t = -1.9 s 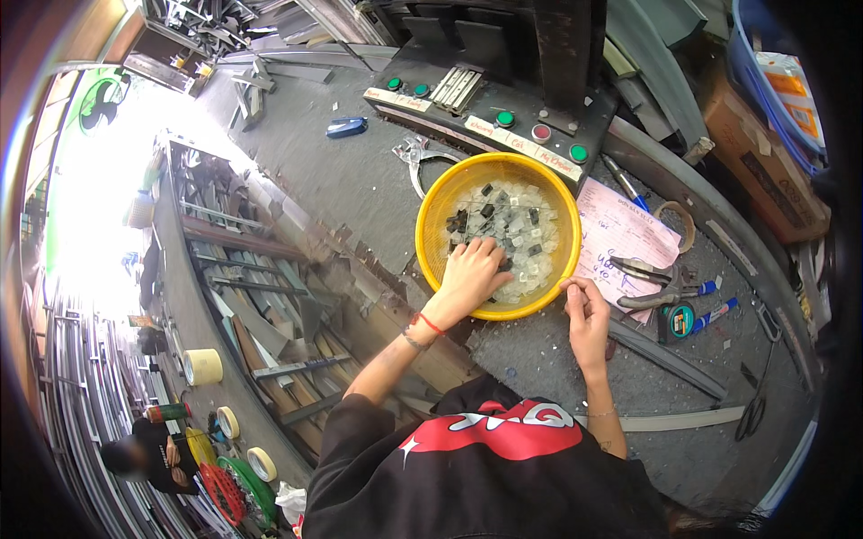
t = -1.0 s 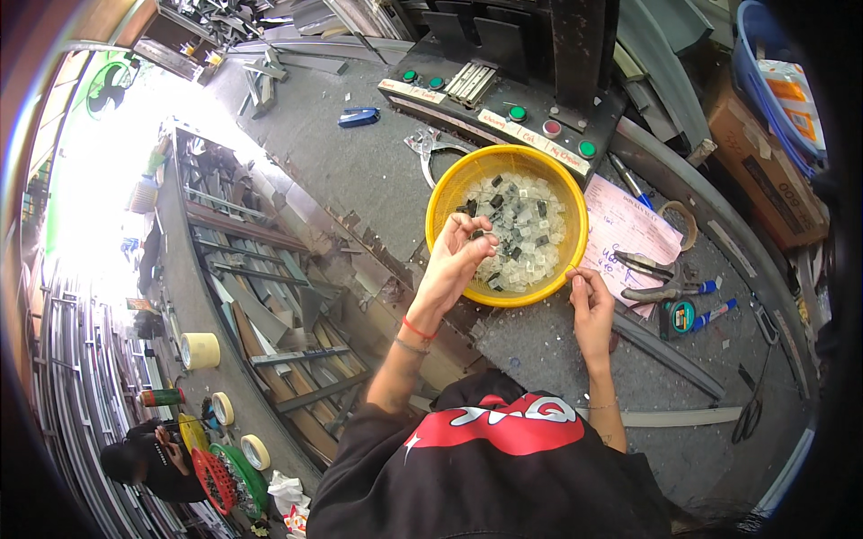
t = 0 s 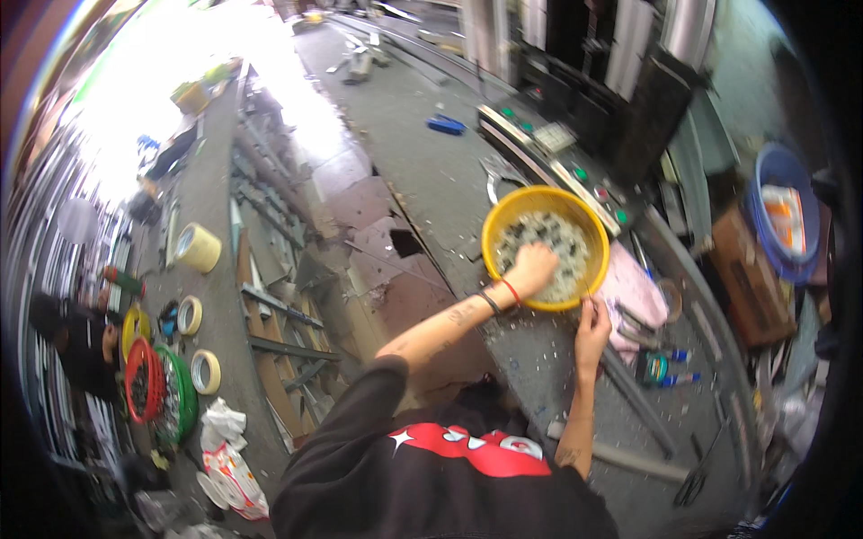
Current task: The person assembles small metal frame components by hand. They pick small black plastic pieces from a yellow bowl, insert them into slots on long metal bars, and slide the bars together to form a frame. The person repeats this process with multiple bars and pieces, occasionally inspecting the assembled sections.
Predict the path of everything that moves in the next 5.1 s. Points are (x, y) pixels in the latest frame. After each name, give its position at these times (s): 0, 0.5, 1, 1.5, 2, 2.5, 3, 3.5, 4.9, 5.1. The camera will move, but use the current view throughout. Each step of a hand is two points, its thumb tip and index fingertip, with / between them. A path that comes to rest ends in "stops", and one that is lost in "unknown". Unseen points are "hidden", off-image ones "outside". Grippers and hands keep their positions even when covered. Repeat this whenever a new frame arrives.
small black plastic piece: (438, 258) (402, 264) hidden hidden hidden hidden hidden hidden hidden hidden
left hand: (547, 280)/(541, 269) (391, 266)/(395, 267) (354, 330)/(364, 323) (396, 351)/(396, 357) unknown
right hand: (588, 303)/(582, 301) (585, 293)/(578, 293) (584, 285)/(579, 281) (562, 289)/(556, 287) (589, 290)/(581, 288) (572, 296)/(566, 290) (566, 301)/(563, 297) (576, 306)/(572, 306) unknown

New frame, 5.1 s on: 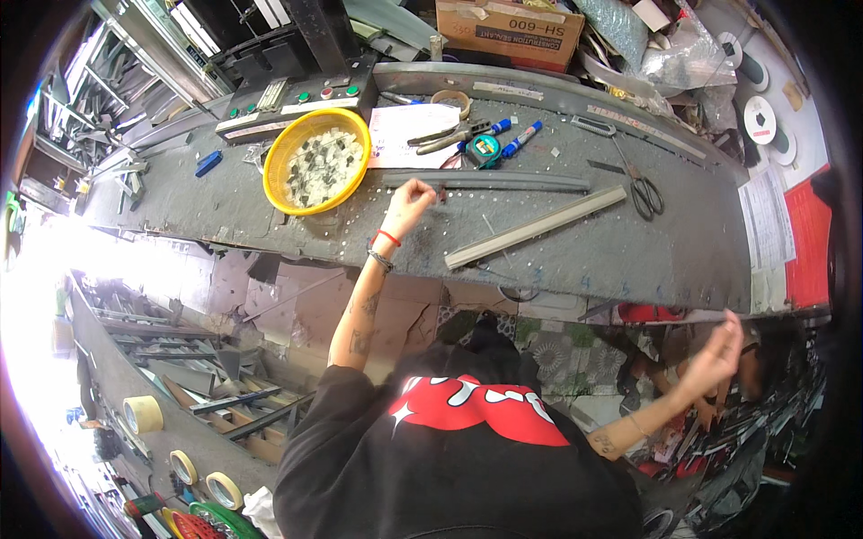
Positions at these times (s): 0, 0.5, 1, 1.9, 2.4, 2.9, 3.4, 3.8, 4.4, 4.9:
long thin threaded needle: (717, 319) (533, 263) (536, 256) (531, 264) (541, 258) (536, 250) (509, 266) (497, 263) (496, 255) (496, 255)
small black plastic piece: (431, 190) (407, 230) (506, 239) (528, 260) (540, 256) (536, 251) (521, 275) hidden hidden hidden
left hand: (433, 195)/(430, 194) (417, 233)/(416, 220) (498, 246)/(503, 227) (534, 271)/(522, 249) (544, 268)/(537, 249) (534, 259)/(532, 247) (515, 269)/(511, 249) (483, 261)/(477, 242) stops
right hand: (730, 326)/(728, 312) (551, 264)/(545, 262) (542, 255)/(540, 262) (536, 259)/(532, 262) (549, 258)/(546, 259) (542, 254)/(544, 246) (527, 275)/(520, 277) (521, 293)/(517, 298) (518, 290)/(512, 294) (518, 289)/(512, 293)

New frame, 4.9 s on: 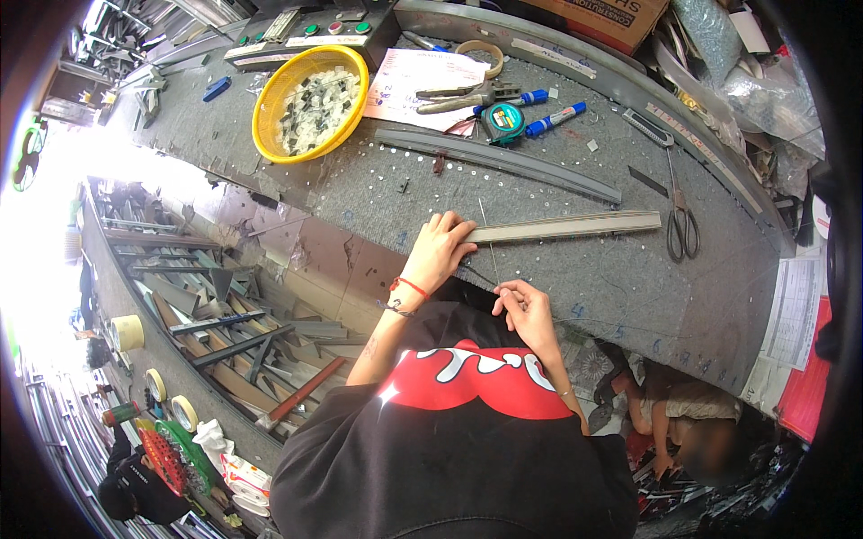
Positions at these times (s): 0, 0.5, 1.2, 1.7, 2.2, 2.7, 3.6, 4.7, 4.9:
long thin threaded needle: (489, 245) (490, 246) (490, 246) (489, 239) (484, 223) (483, 211) (483, 122) (428, 203) (445, 220)
right hand: (502, 291)/(495, 292) (504, 291)/(498, 292) (500, 292)/(494, 290) (502, 290)/(495, 288) (491, 211)/(504, 213) (482, 204)/(490, 208) (481, 118)/(487, 129) (457, 240)/(431, 211) (457, 244)/(449, 222)

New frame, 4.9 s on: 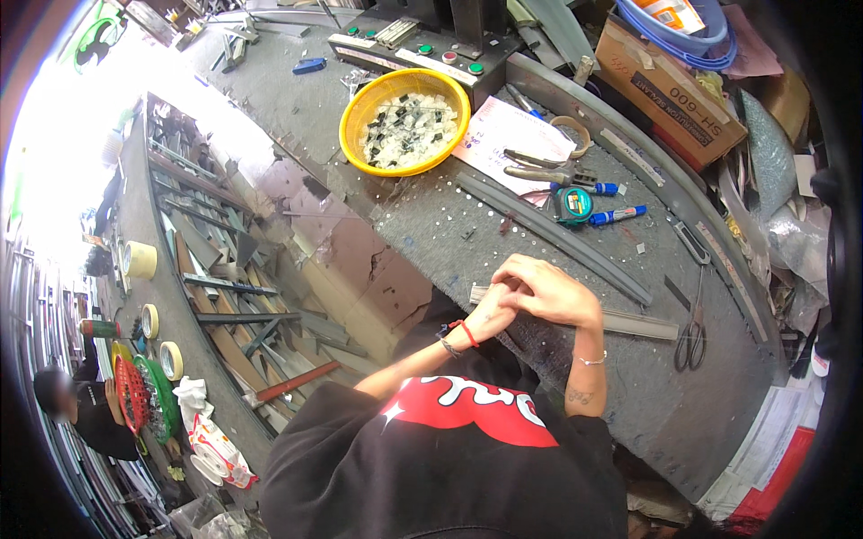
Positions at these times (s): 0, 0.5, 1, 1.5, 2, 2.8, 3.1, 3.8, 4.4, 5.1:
long thin threaded needle: (499, 278) (533, 233) (473, 242) (497, 215) (527, 196) (520, 199) (540, 195) (544, 204) (531, 201) (504, 229)
small black plastic piece: hidden hidden hidden hidden hidden (379, 120) (380, 120) (527, 192) (531, 202) (505, 231)
left hand: (522, 297)/(530, 289) (519, 271)/(522, 285) (449, 228)/(467, 248) (495, 252)/(493, 236) (439, 163)/(433, 147) (376, 141)/(372, 141) (397, 119)/(390, 119) (515, 189)/(522, 175) (521, 209)/(521, 207) (515, 256)/(503, 248)
right hand: (503, 303)/(501, 281) (538, 230)/(532, 232) (487, 250)/(480, 245) (518, 194)/(506, 205) (539, 194)/(529, 197) (526, 201)/(519, 202) (540, 201)/(539, 203) (558, 213)/(555, 214) (538, 204)/(535, 206) (517, 226)/(496, 226)

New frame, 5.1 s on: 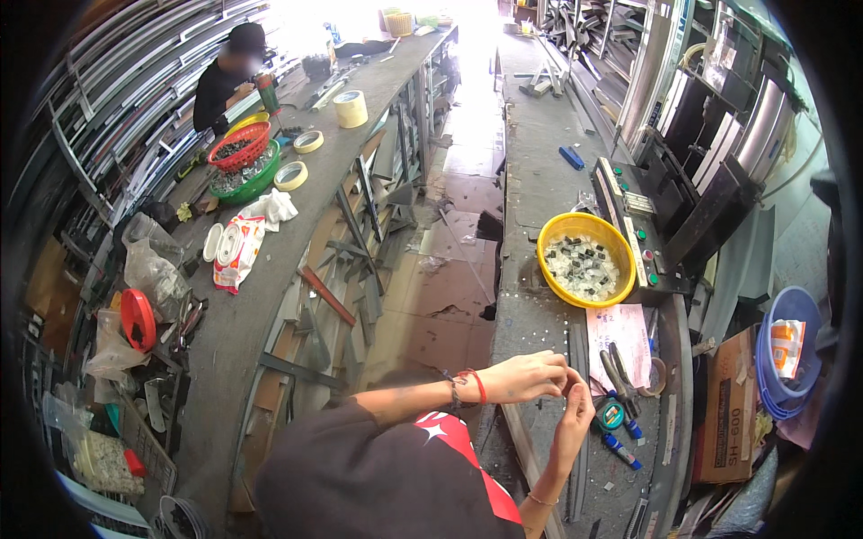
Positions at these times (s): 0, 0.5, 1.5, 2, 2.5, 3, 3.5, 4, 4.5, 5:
long thin threaded needle: (569, 376) (557, 390) (538, 397) (563, 387) (559, 385) (569, 384) (589, 384) (585, 390) (581, 397) (579, 388)
left hand: (556, 396)/(555, 385) (532, 381)/(545, 365) (555, 367)/(554, 374) (559, 391)/(555, 384) (556, 394)/(551, 389) (557, 401)/(573, 397) (554, 399)/(563, 398) (548, 397)/(553, 394) (572, 396)/(568, 396) (572, 386)/(566, 389)
right hand: (578, 382)/(566, 370) (559, 396)/(555, 394) (543, 395)/(530, 402) (560, 393)/(556, 387) (561, 390)/(554, 393) (579, 392)/(571, 385) (572, 396)/(570, 383) (569, 392)/(561, 387) (577, 400)/(574, 398) (574, 392)/(572, 391)

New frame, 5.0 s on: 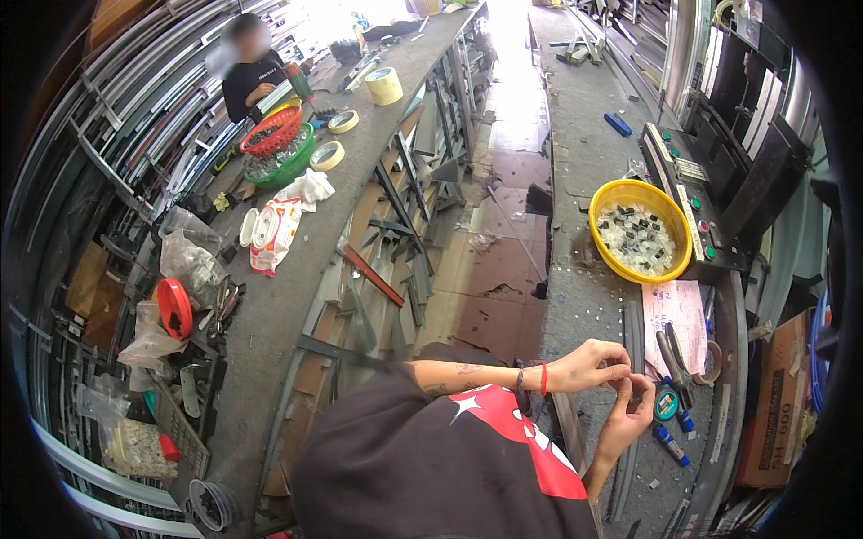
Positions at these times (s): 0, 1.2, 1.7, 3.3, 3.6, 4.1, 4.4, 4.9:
long thin threaded needle: (634, 373) (616, 375) (614, 379) (627, 386) (657, 374) (648, 373) (598, 425) (503, 493)
left hand: (626, 372)/(620, 374) (614, 370)/(609, 377) (606, 376)/(608, 377) (603, 395)/(611, 393) (599, 361)/(614, 337) (545, 445)/(557, 439) (519, 455)/(540, 441) (505, 475)/(535, 468)
right hand: (628, 378)/(626, 377) (614, 383)/(619, 379) (614, 383)/(623, 379) (651, 384)/(638, 394) (672, 387)/(666, 377) (655, 380)/(645, 383) (609, 420)/(614, 416) (501, 513)/(501, 505)

